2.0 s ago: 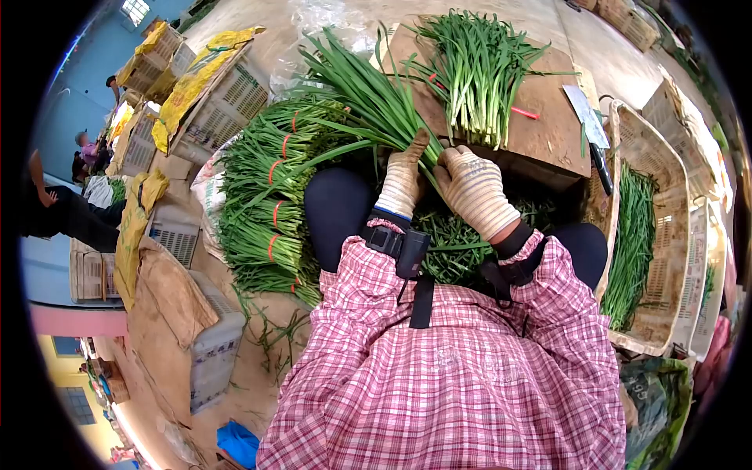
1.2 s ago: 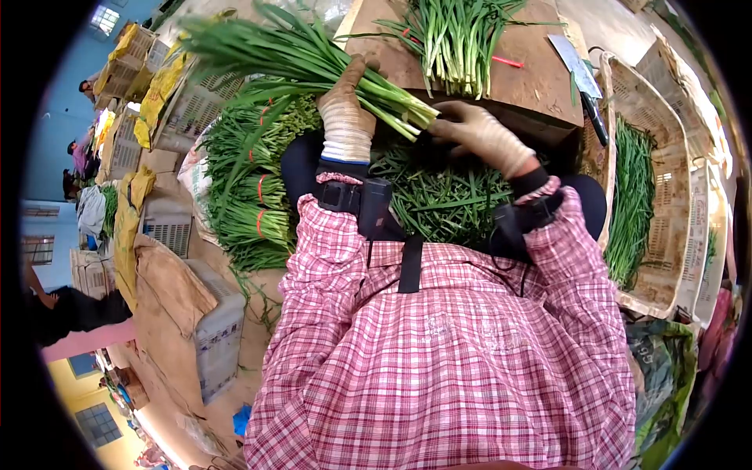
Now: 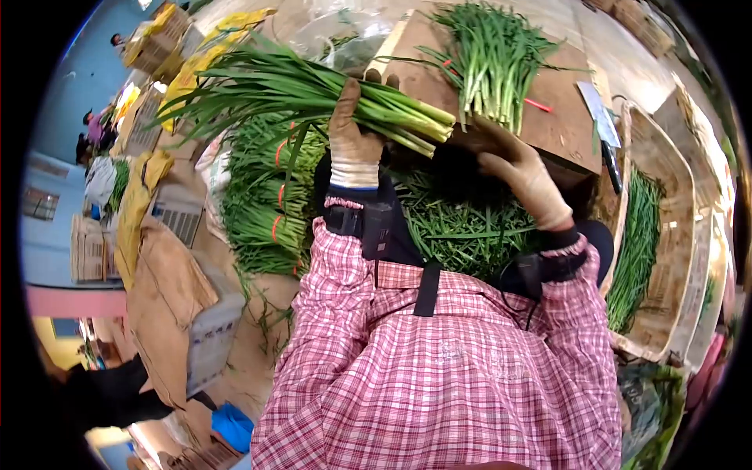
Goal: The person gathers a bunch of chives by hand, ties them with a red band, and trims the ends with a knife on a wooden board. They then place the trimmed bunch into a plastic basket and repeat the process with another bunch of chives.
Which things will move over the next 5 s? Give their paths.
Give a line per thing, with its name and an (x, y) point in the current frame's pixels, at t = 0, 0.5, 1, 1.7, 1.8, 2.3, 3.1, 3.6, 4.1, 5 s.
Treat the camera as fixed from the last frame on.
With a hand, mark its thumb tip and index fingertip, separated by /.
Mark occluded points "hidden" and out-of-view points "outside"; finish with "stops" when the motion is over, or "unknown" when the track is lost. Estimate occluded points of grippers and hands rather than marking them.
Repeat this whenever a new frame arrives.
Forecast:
handful of long green chives: (320, 94) (358, 82) (382, 77) (374, 74) (373, 78) (378, 83) (431, 69) (439, 100) (465, 92) (463, 101)
left hand: (350, 83)/(360, 74) (393, 91)/(387, 65) (414, 89)/(422, 74) (409, 109)/(416, 99) (409, 111)/(420, 104) (418, 110)/(433, 78) (438, 68)/(421, 69) (451, 123)/(481, 123) (489, 132)/(490, 120) (487, 164)/(485, 144)
right hand: (483, 158)/(474, 141) (469, 131)/(467, 121) (483, 131)/(483, 120) (520, 148)/(511, 142) (520, 149)/(512, 141) (479, 158)/(482, 146) (439, 135)/(437, 139) (478, 163)/(458, 172) (486, 180)/(484, 170) (488, 101)/(479, 94)

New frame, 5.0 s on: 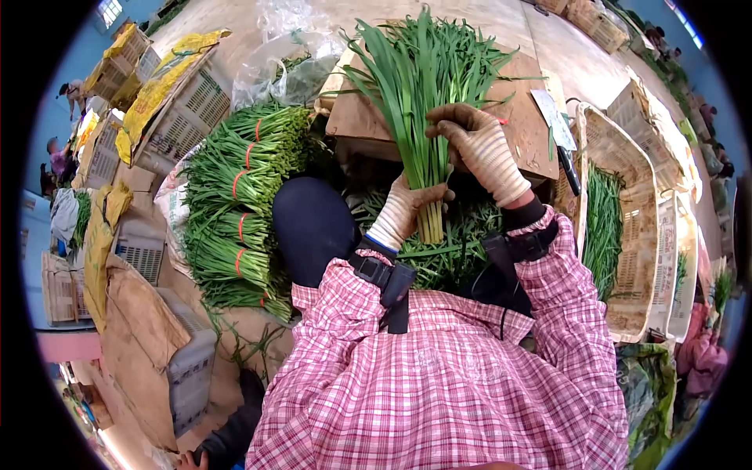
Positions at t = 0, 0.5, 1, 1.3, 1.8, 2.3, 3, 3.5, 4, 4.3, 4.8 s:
handful of long green chives: (417, 127) (426, 123) (429, 135) (432, 119) (405, 120) (381, 147) (387, 144) (371, 153) (468, 36) (473, 66) (462, 60)
left hand: (443, 188)/(440, 166) (444, 196)/(437, 176) (446, 188)/(438, 169) (449, 191)/(435, 163) (434, 193)/(441, 165) (425, 213)/(422, 176) (435, 193)/(437, 177) (438, 200)/(426, 162) (473, 29)/(486, 31) (476, 70)/(446, 59) (469, 97)/(478, 91)
right hand: (443, 126)/(434, 120) (433, 78)/(438, 77) (456, 156)/(452, 144) (445, 178)/(451, 167) (463, 191)/(468, 167) (365, 93)/(373, 71) (442, 194)/(459, 164) (423, 238)/(453, 172) (453, 93)/(465, 113) (455, 117)/(455, 133) (446, 120)/(448, 125)

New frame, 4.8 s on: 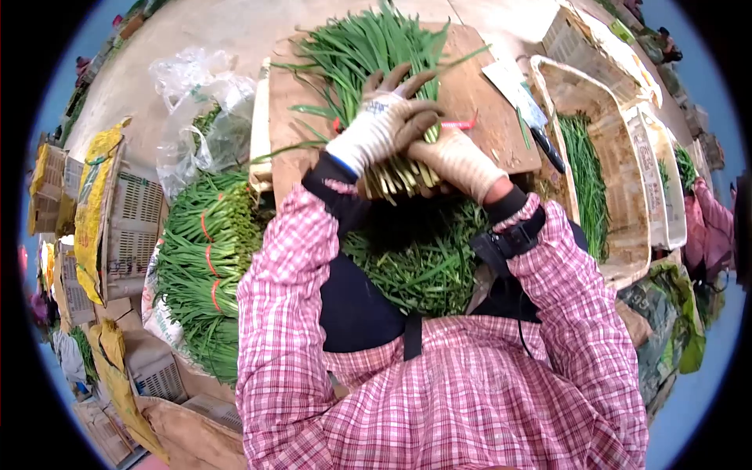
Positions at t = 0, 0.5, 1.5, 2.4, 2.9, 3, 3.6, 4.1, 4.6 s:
large bunch of green chives: (364, 85) (387, 107) (391, 98) (382, 97) (383, 96) (383, 95) (390, 92) (396, 96) (396, 96)
red tie band: (457, 125) (457, 125) (457, 125) (457, 125) (457, 125) (457, 125) (457, 121) (466, 116) (478, 101)
left hand: (429, 120)/(437, 107) (335, 126)/(330, 114) (379, 138)/(370, 118) (359, 117)/(353, 106) (341, 125)/(333, 121) (344, 132)/(338, 130) (380, 130)/(376, 119) (366, 143)/(365, 135) (346, 127)/(345, 125)
right hand: (409, 156)/(412, 156) (416, 136)/(438, 111) (410, 134)/(440, 110) (386, 154)/(436, 99) (392, 152)/(437, 98) (393, 152)/(437, 98) (398, 152)/(436, 97) (409, 144)/(447, 95) (462, 104)/(464, 104)

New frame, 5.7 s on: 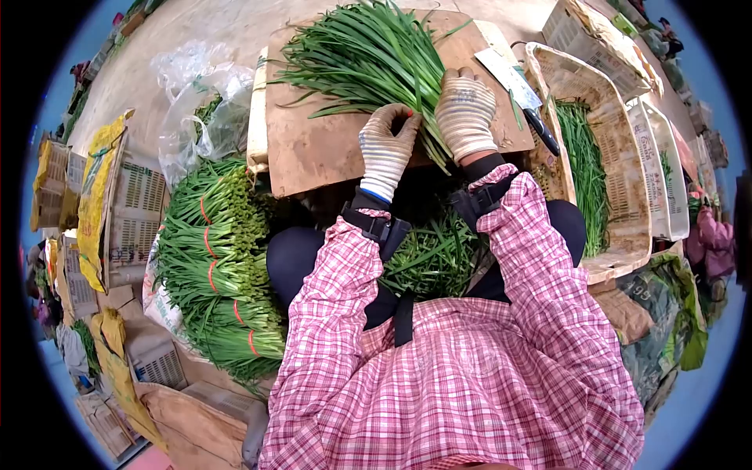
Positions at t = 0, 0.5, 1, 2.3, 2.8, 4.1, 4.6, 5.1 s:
large bunch of green chives: (385, 73) (384, 77) (386, 68) (388, 61) (384, 55) (396, 60) (398, 58) (400, 53)
red tie band: (414, 114) (411, 129) (435, 91) (452, 79) (443, 78) (435, 84) (440, 88) (442, 84)
left hand: (413, 116)/(406, 115) (407, 129)/(404, 125) (432, 92)/(429, 94) (449, 73)/(446, 77) (441, 73)/(438, 73) (447, 88)/(436, 75) (437, 84)/(426, 86) (432, 82)/(427, 78)
right hand: (446, 90)/(449, 81) (447, 87)/(447, 79) (451, 93)/(447, 85) (460, 98)/(460, 90) (457, 93)/(454, 87) (443, 75)/(444, 72) (446, 77)/(451, 74) (449, 74)/(457, 71)

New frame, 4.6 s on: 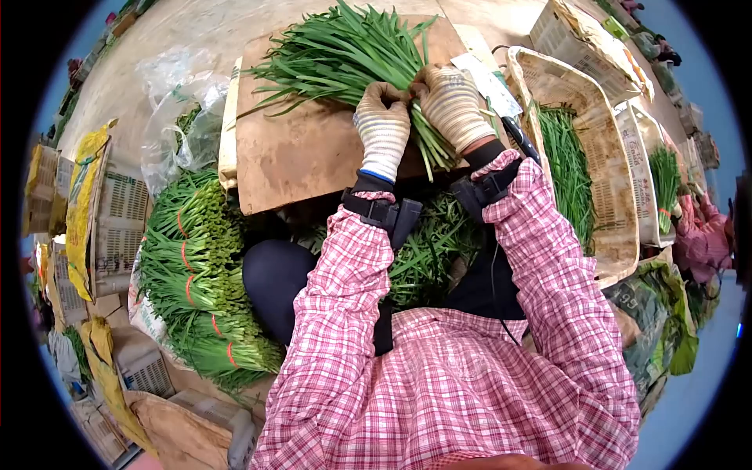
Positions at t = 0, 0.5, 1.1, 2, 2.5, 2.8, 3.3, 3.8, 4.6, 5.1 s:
large bunch of green chives: (364, 68) (366, 63) (370, 51) (377, 63) (364, 59) (365, 59) stops
red tie band: (411, 98) (414, 94) (425, 84) (417, 95) (424, 89) (421, 89) (425, 85) (421, 87) (423, 80) (425, 91)
left hand: (408, 94)/(395, 96) (402, 93)/(397, 89) (414, 75)/(409, 77) (416, 77)/(415, 84) (418, 74)/(414, 71) (415, 92)/(418, 69) (414, 95)/(413, 52) (417, 91)/(407, 51) (423, 83)/(413, 75) (424, 91)/(423, 77)
right hand: (416, 87)/(422, 83) (420, 83)/(430, 79) (427, 81)/(430, 81) (430, 88)/(434, 88) (424, 93)/(424, 89) (429, 84)/(432, 84) (432, 86)/(428, 78) (431, 83)/(427, 78) (435, 98)/(432, 91) (441, 85)/(437, 81)

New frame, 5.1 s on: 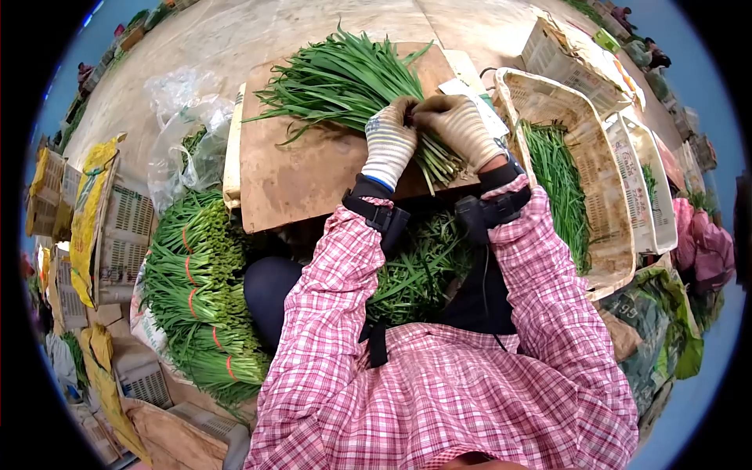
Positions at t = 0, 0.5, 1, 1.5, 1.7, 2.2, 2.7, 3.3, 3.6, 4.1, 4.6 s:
red tie band: (412, 116) (413, 107) (406, 108) (403, 113) (405, 112) (406, 117) (396, 133) (402, 109) (403, 112) (408, 111) (411, 113)
left hand: (413, 116)/(412, 103) (408, 111)/(401, 100) (403, 109)/(398, 104) (400, 114)/(391, 112) (394, 112)/(387, 108) (394, 112)/(394, 107) (413, 113)/(405, 101) (402, 115)/(397, 97) (403, 112)/(397, 103) (404, 117)/(401, 107) (409, 123)/(408, 112)
right hand: (427, 110)/(423, 106) (420, 107)/(419, 102) (411, 107)/(412, 102) (407, 110)/(410, 103) (408, 107)/(410, 102) (416, 116)/(416, 112) (409, 122)/(410, 117) (412, 111)/(419, 109) (409, 116)/(419, 113) (416, 109)/(410, 104) (420, 106)/(406, 96)

